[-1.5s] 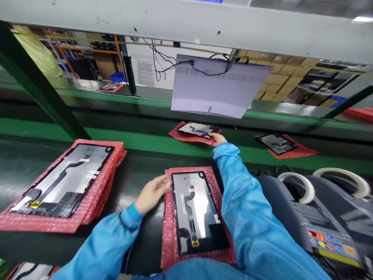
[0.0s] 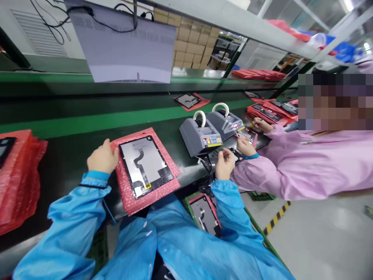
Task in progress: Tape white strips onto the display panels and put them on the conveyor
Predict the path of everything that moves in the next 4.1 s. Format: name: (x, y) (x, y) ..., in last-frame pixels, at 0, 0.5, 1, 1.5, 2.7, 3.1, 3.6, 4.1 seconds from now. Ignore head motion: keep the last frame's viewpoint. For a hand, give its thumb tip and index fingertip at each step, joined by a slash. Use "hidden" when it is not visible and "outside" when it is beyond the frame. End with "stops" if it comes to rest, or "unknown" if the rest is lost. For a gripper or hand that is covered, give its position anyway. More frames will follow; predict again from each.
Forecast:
white tape strip: (221, 151) (223, 148) (212, 152) (145, 154) hidden hidden hidden hidden
white tape strip: hidden hidden hidden hidden (215, 152) (225, 151) (213, 148) (173, 140)
white tape strip: hidden hidden hidden hidden hidden (212, 152) (199, 158) (162, 156)
left hand: (118, 148)/(109, 141) (122, 150)/(122, 147) (131, 157)/(135, 156) (144, 170)/(148, 159) (138, 161)/(141, 153) (146, 158)/(148, 151) (161, 158)/(160, 155) (159, 157)/(156, 161)
right hand: (219, 151)/(219, 148) (223, 151)/(221, 144) (210, 150)/(210, 155) (148, 150)/(148, 155) (217, 150)/(215, 157) (218, 151)/(223, 156) (201, 155)/(213, 152) (166, 154)/(175, 145)

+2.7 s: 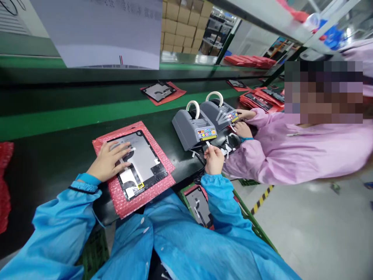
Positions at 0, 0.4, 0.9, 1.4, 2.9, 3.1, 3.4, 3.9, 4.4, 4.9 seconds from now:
white tape strip: (209, 145) (218, 143) (207, 141) (164, 135) (154, 145) (153, 148) (151, 149) (153, 151) (152, 152) hidden
white tape strip: hidden (206, 145) (193, 153) (154, 152) hidden hidden hidden hidden hidden hidden
left hand: (128, 160)/(131, 150) (136, 156)/(138, 148) (152, 156)/(151, 151) (151, 153)/(147, 158) (147, 147)/(145, 148) (150, 147)/(148, 150) (148, 149)/(147, 152) (148, 151)/(147, 155) (148, 153)/(146, 153) (118, 158)/(114, 158)
right hand: (211, 143)/(209, 149) (212, 144)/(217, 147) (194, 149)/(207, 146) (158, 151)/(167, 140) (157, 145)/(159, 147) (154, 146)/(158, 150) (154, 146)/(156, 148) (154, 150)/(156, 152) (155, 151)/(157, 151) (158, 150)/(157, 151)

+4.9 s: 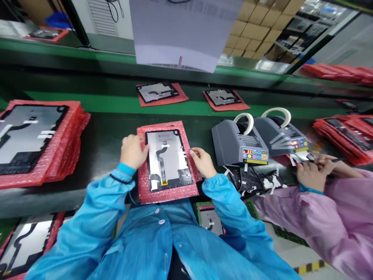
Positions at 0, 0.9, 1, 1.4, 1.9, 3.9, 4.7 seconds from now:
display panel on red bubble wrap: (168, 159) (38, 131) (41, 139) (11, 143) stops
display panel on red bubble wrap: (157, 93) (157, 93) (157, 93) (149, 94) (140, 97) (178, 165) (178, 165)
display panel on red bubble wrap: (223, 96) (223, 96) (223, 96) (223, 96) (223, 96) (178, 94) (149, 132)
left hand: (152, 148)/(149, 146) outside outside (53, 168)/(53, 155) (127, 145)/(127, 143) (145, 139)/(139, 135) (115, 148)/(113, 133)
right hand: (189, 152)/(188, 153) (53, 122)/(62, 120) (57, 126)/(67, 128) unknown

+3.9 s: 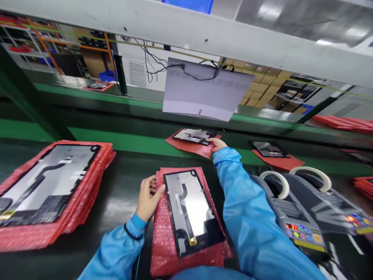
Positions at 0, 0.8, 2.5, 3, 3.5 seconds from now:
display panel on red bubble wrap: (195, 136) (170, 172) (62, 196) outside outside
stack of panels in red bubble wrap: (54, 193) (54, 193) (17, 217) outside outside
left hand: (164, 185)/(157, 178) (141, 207)/(139, 184) outside outside outside
right hand: (205, 139)/(206, 138) (193, 179)/(185, 182) (50, 190)/(56, 186) outside outside

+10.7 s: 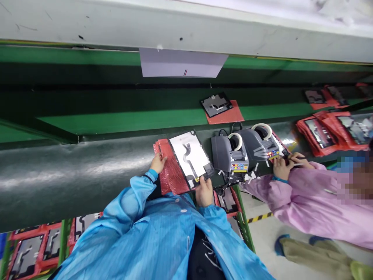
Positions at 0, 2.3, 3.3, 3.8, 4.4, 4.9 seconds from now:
display panel on red bubble wrap: (190, 159) (179, 162) stops
display panel on red bubble wrap: (216, 104) (196, 103) (120, 163) (121, 165) (118, 170) (115, 168)
left hand: (166, 158)/(164, 155) (175, 157)/(171, 157) (114, 160)/(110, 159) (110, 165)/(109, 165) (107, 179)/(107, 182) (98, 185)/(99, 186)
right hand: (202, 176)/(204, 178) (207, 102)/(209, 101) (130, 154)/(135, 158) (130, 160)/(134, 160) (130, 179)/(136, 175) (154, 192)/(154, 190)

